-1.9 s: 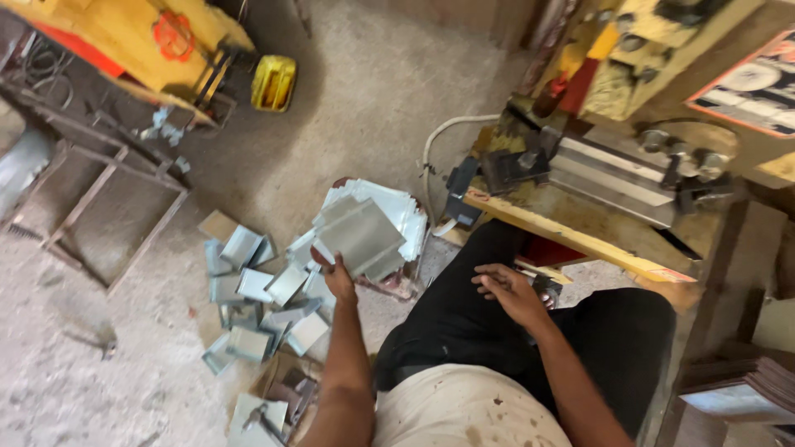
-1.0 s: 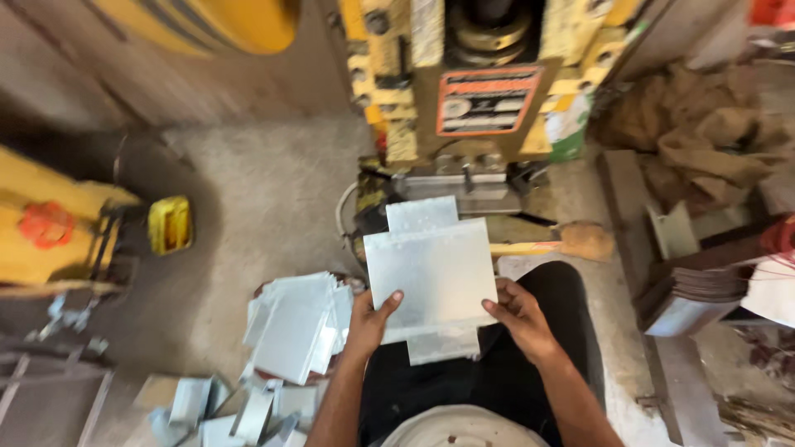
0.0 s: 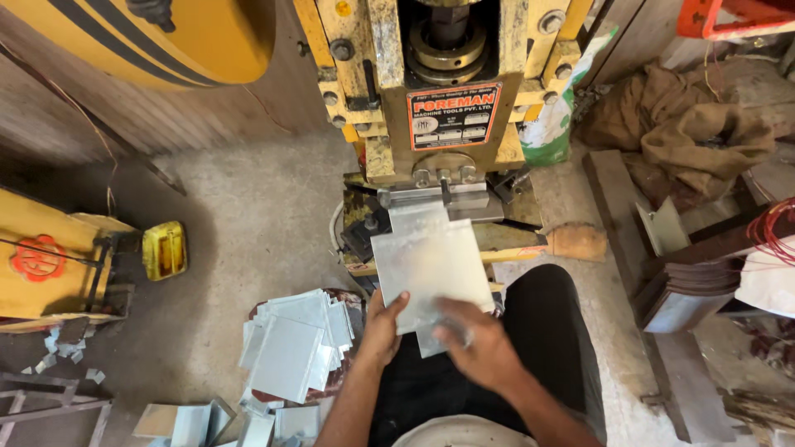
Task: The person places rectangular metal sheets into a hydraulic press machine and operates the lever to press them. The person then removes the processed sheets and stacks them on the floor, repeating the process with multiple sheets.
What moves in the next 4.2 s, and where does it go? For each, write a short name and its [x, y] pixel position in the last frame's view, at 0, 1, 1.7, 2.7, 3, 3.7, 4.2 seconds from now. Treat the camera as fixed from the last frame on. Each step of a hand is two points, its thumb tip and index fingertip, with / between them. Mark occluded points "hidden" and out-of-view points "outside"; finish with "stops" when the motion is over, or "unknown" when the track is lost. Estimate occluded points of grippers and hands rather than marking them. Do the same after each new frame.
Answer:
notched galvanized metal sheet: [431, 273] [445, 238] [449, 224] [445, 242] [442, 234] [446, 233] [458, 220]
left hand: [406, 291]/[405, 274] [402, 266]/[406, 252] [372, 255]/[404, 253] [417, 267]/[408, 253] [400, 270]/[404, 261] [384, 254]/[408, 257] [403, 252]/[429, 248]
right hand: [437, 330]/[438, 301] [501, 264]/[500, 241] [529, 245]/[513, 236] [510, 265]/[521, 239] [495, 262]/[496, 239] [517, 241]/[498, 237] [509, 220]/[500, 216]

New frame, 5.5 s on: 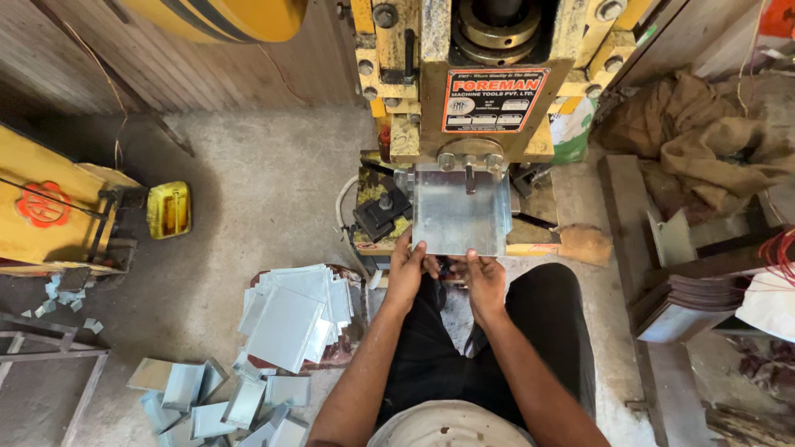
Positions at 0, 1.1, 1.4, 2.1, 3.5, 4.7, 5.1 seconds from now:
notched galvanized metal sheet: [460, 214] [491, 263] [479, 220] [466, 200] [387, 282] [183, 412] [183, 412]
notched galvanized metal sheet: [283, 328] [283, 328] [283, 328] [283, 328] [283, 328] [282, 300] [416, 278]
left hand: [424, 241]/[418, 222] [444, 260]/[452, 262] [433, 247]/[425, 225] [430, 231]/[413, 201] [374, 290]/[376, 297] [281, 313]/[275, 315] [388, 302]/[402, 290]
right hand: [471, 250]/[458, 254] [574, 251]/[529, 230] [491, 253]/[539, 231] [488, 231]/[511, 210] [436, 299]/[439, 266] [436, 294]/[428, 294] [512, 267]/[479, 267]

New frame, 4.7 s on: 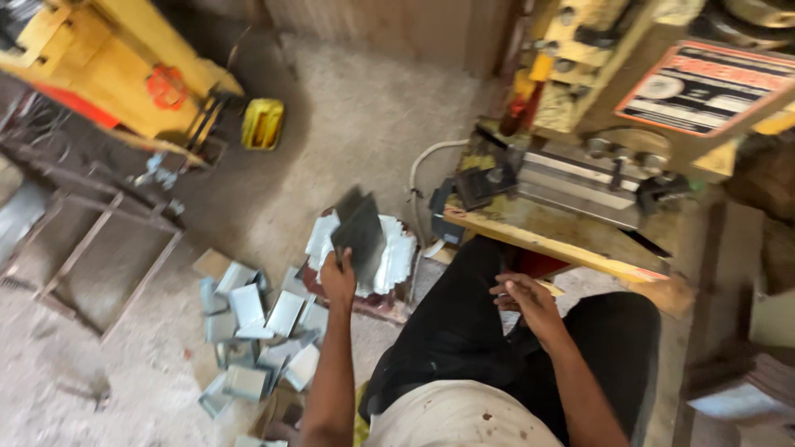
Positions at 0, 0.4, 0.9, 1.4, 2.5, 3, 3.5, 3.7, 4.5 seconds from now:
notched galvanized metal sheet: [359, 238] [516, 262] [576, 220] [576, 216] [585, 208] [593, 235] [578, 220] [578, 214] [592, 200]
left hand: [349, 249]/[343, 249] [481, 276]/[503, 269] [504, 233]/[510, 251] [510, 230]/[520, 228] [490, 207]/[524, 216] [547, 254]/[556, 234] [523, 234]/[524, 227] [520, 231]/[524, 222] [492, 210]/[519, 220]
right hand: [512, 283]/[500, 279] [612, 283]/[571, 270] [622, 269]/[614, 249] [626, 263]/[625, 241] [676, 233]/[632, 227] [585, 374]/[554, 343] [623, 281]/[631, 256] [621, 277]/[630, 251] [669, 259]/[639, 245]

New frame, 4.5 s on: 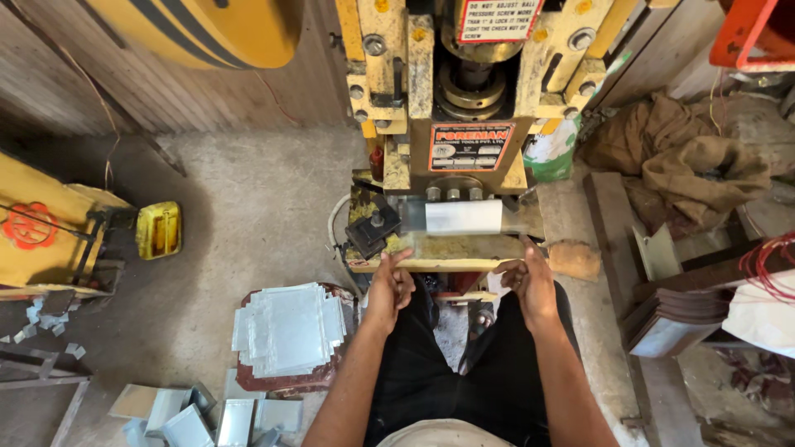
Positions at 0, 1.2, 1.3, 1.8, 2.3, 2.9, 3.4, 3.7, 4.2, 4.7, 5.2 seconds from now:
notched galvanized metal sheet: [462, 219] [444, 234] [447, 232] [452, 227] [449, 222] [471, 266] [451, 197] [445, 203] [447, 214] [443, 212] [453, 220]
left hand: [382, 254]/[412, 253] [399, 259]/[401, 252] [402, 251]/[402, 244] [416, 280]/[432, 293] [456, 237]/[462, 253] [441, 284]/[452, 275] [422, 246]/[412, 229] [415, 249]/[398, 242] [412, 247]/[399, 239] [410, 246]/[398, 237] [427, 253]/[401, 220]
right hand: [532, 248]/[512, 243] [458, 278]/[450, 279] [461, 271]/[457, 272] [463, 269]/[460, 269] [485, 276]/[466, 280] [540, 253]/[495, 253] [465, 239]/[497, 215] [458, 249]/[494, 228] [470, 245]/[493, 223] stops

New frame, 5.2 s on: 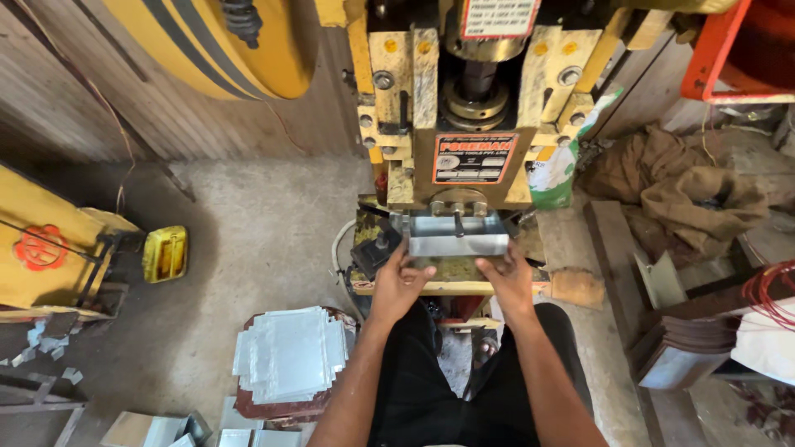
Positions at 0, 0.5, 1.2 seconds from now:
notched galvanized metal sheet: [457, 236] [413, 291] [204, 438]
left hand: [432, 268]/[406, 236] [371, 317]/[372, 318] [262, 410]/[260, 414]
right hand: [479, 260]/[494, 236] [451, 295]/[459, 281] [403, 336]/[396, 334]

